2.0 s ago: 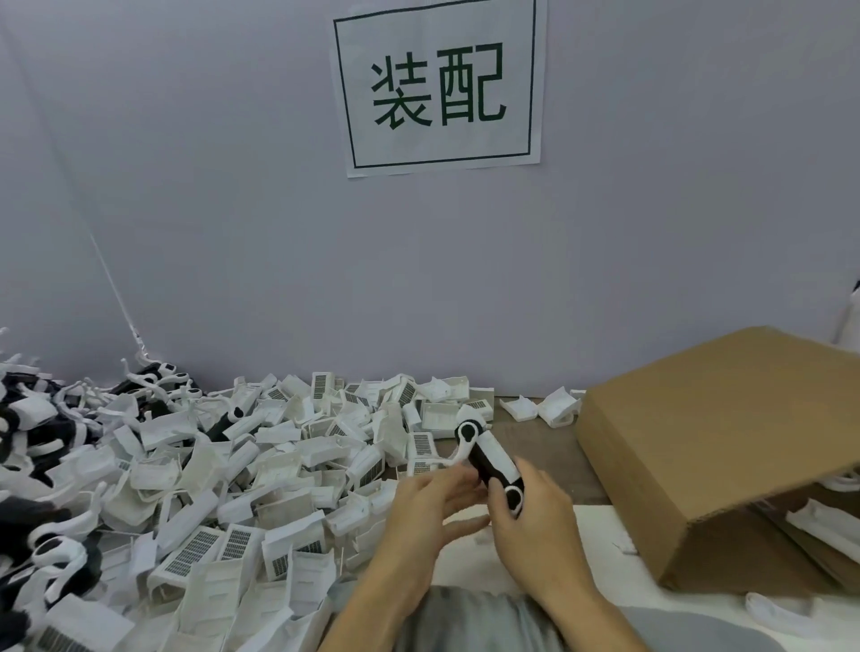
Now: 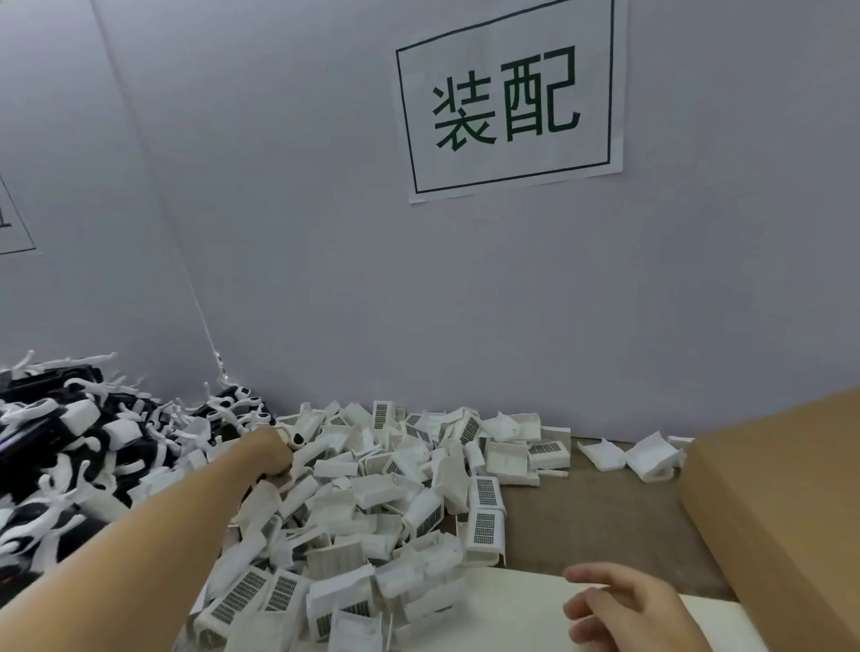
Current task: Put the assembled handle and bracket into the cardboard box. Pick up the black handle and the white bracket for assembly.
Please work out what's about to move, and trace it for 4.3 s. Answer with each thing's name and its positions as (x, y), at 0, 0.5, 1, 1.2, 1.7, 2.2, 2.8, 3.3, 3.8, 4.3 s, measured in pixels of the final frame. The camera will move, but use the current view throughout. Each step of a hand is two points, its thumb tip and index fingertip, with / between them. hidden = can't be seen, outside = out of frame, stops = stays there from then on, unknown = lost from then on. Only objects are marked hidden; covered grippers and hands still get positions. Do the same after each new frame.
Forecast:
black handle with white legs: hidden (294, 377) (472, 471) (568, 536) (609, 533) (546, 537) (556, 547) (555, 537) (595, 565) (587, 546)
left hand: (276, 454)/(268, 453) (290, 380)/(288, 360) (494, 492)/(473, 473) (544, 558)/(578, 515) (555, 558)/(577, 478) (537, 513)/(561, 528) (576, 548)/(563, 522) (553, 566)/(569, 519) (555, 589)/(586, 548) (564, 563)/(574, 521)
right hand: (597, 607)/(563, 597) (591, 602)/(562, 594) (583, 588)/(558, 598) (602, 535)/(546, 586) (642, 517)/(585, 521) (541, 586)/(550, 503) (532, 603)/(541, 535) (570, 589)/(557, 516) (564, 552)/(591, 527) (582, 541)/(599, 491)

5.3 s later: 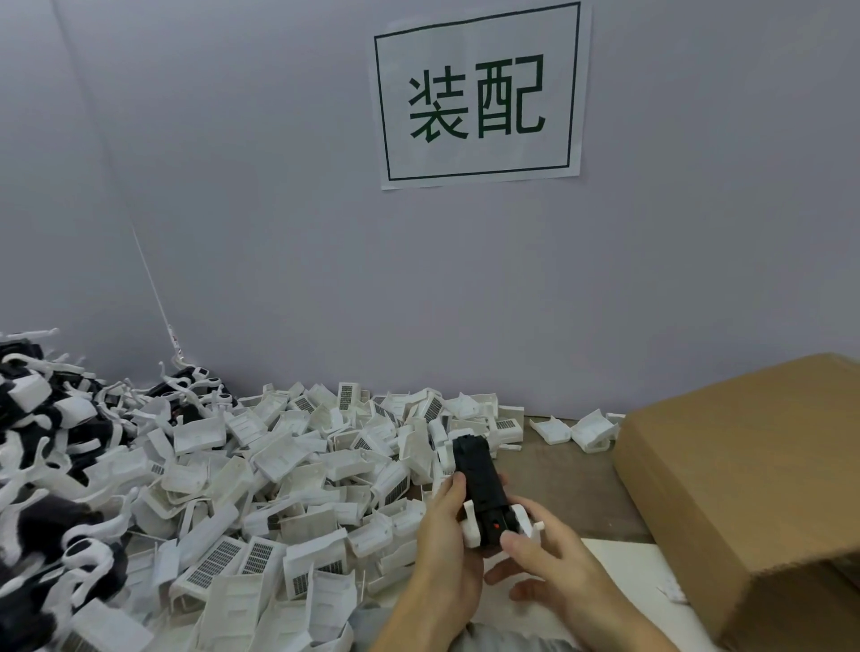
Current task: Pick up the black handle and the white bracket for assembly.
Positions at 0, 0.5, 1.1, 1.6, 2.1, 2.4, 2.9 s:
black handle with white legs: (484, 491) (508, 496) stops
left hand: (464, 474)/(501, 481) (491, 481)/(513, 480) stops
right hand: (496, 539)/(486, 501) (501, 525)/(493, 512) (503, 530)/(493, 503) (503, 543)/(490, 508) (509, 543)/(492, 512) (514, 553)/(491, 513) (505, 528)/(491, 519)

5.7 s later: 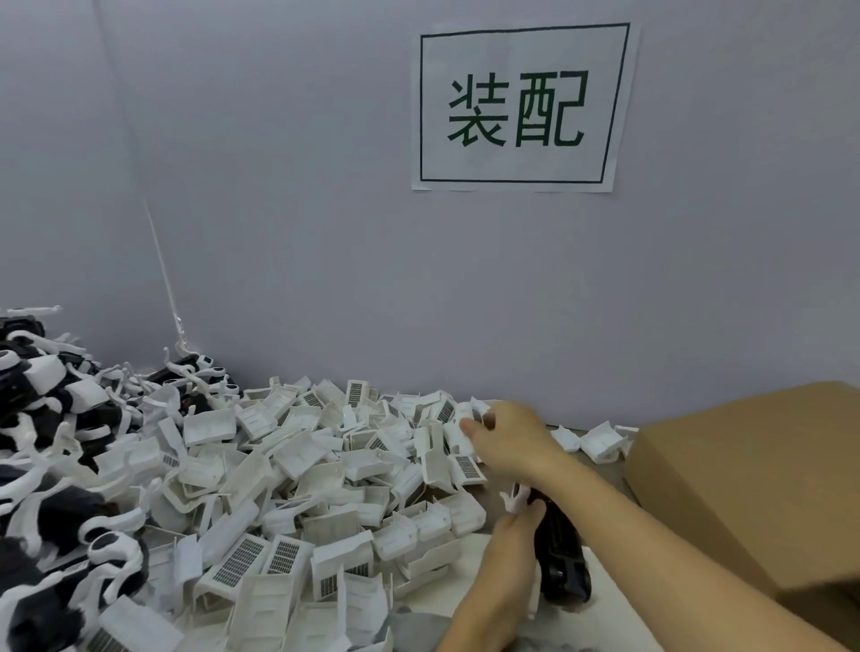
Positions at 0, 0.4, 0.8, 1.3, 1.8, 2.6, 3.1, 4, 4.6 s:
black handle with white legs: hidden (518, 515) (522, 520) (531, 533) (522, 528) (532, 542) (532, 526) (539, 518) (544, 515)
white bracket with grille: hidden (581, 478) (554, 487) (556, 503) (551, 500) (541, 492) (529, 502) (538, 511) (546, 508)

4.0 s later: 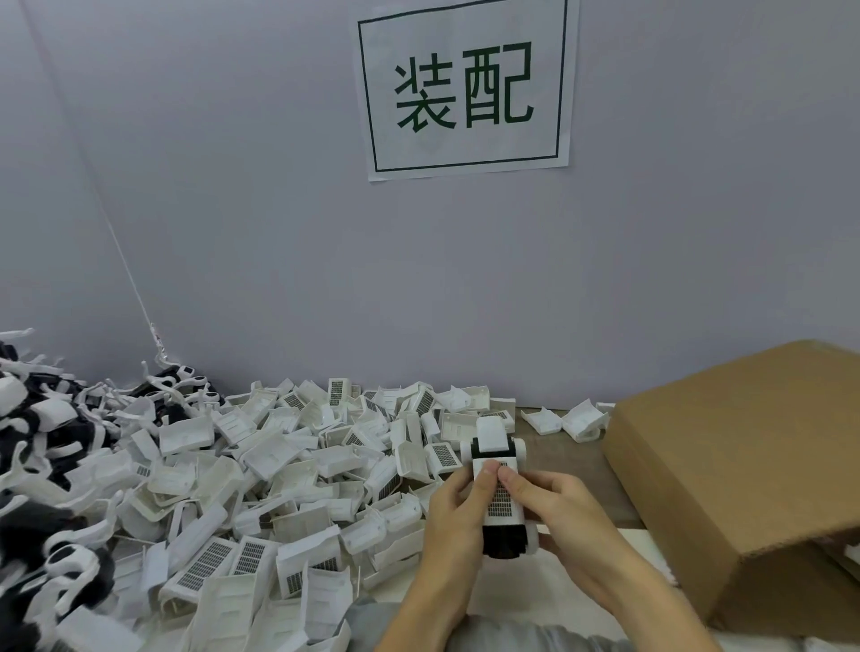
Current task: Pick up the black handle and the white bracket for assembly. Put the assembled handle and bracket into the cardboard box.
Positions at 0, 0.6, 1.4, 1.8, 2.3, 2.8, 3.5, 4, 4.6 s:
black handle with white legs: (500, 500) (507, 497) (503, 469) (531, 472) (528, 482) (534, 483) (574, 460) (736, 342) hidden
white bracket with grille: (499, 493) (509, 490) (503, 461) (535, 460) (538, 472) hidden hidden hidden hidden
left hand: (496, 461)/(513, 468) (492, 463)/(523, 484) (487, 473)/(500, 456) (462, 457)/(461, 474) (484, 464)/(478, 440) (512, 477)/(495, 434) (531, 518)/(544, 507) (551, 554)/(563, 557) (418, 465)/(431, 460)
right hand: (492, 469)/(479, 477) (506, 463)/(489, 491) (486, 488)/(492, 463) (543, 471)/(541, 459) (543, 480)/(539, 468) (560, 479)/(540, 477) (582, 466)/(560, 472) (742, 343)/(731, 338) (539, 513)/(517, 505)

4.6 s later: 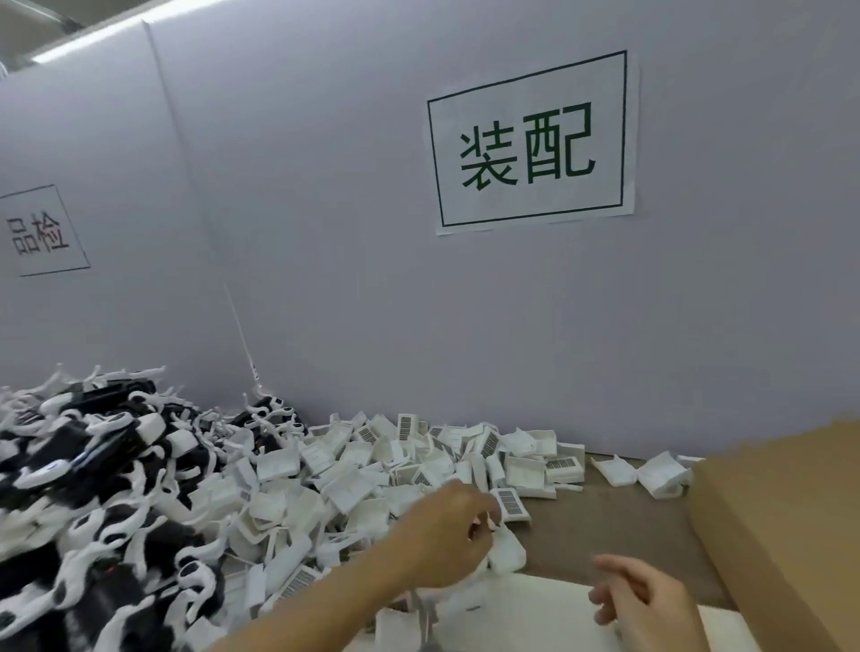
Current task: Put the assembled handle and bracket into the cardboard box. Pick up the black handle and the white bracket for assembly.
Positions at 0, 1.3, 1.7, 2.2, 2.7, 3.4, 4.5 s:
black handle with white legs: hidden (295, 392) (453, 419) (545, 518) (611, 528) (572, 525) (624, 551)
left hand: (482, 516)/(495, 510) (284, 352)/(276, 361) (393, 404)/(403, 415) (492, 487)/(509, 506) (614, 551)/(617, 554) (569, 519)/(572, 512) (598, 574)/(624, 544)
right hand: (609, 577)/(585, 566) (601, 581)/(577, 583) (604, 584)/(579, 583) (605, 557)/(579, 558) (614, 520)/(576, 537) (548, 571)/(580, 539) (589, 535)/(616, 519)

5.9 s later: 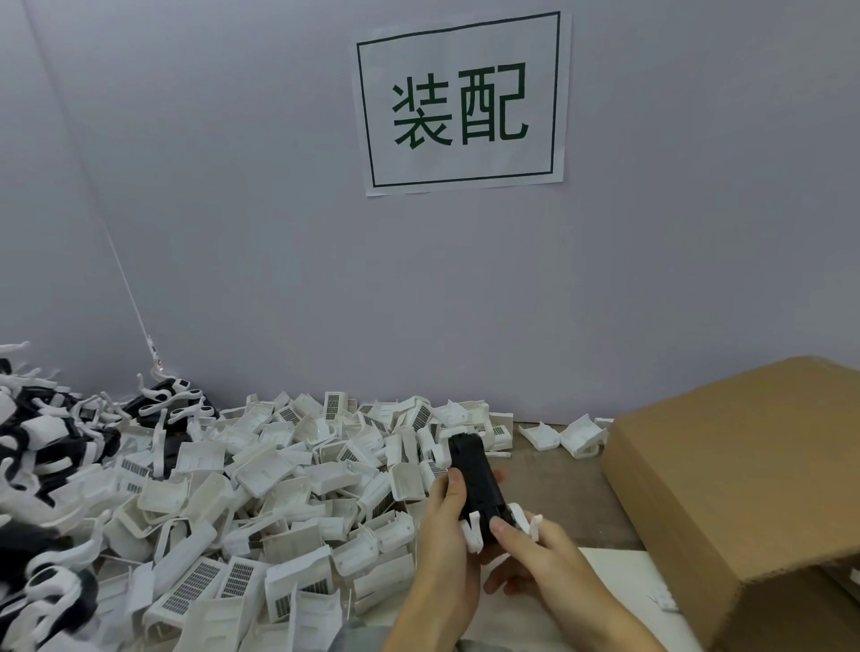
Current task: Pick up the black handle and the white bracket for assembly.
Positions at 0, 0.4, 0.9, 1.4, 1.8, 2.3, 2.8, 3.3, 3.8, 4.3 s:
black handle with white legs: (480, 487) (487, 489) (490, 489) (488, 492) (488, 491) (489, 492) (488, 490) (465, 493) (480, 477) (450, 469)
left hand: (459, 469)/(484, 468) (468, 470)/(493, 472) (471, 471)/(495, 475) (468, 473)/(491, 478) (469, 474)/(489, 478) (471, 475)/(487, 476) (472, 473)/(485, 469) (478, 479)/(462, 479) (466, 470)/(469, 466) (447, 442)/(466, 451)
right hand: (483, 513)/(475, 524) (491, 533)/(478, 531) (494, 535)/(481, 536) (490, 532)/(479, 535) (492, 537)/(478, 538) (490, 532)/(480, 541) (494, 532)/(481, 540) (523, 514)/(504, 487) (479, 518)/(490, 493) (491, 503)/(484, 485)

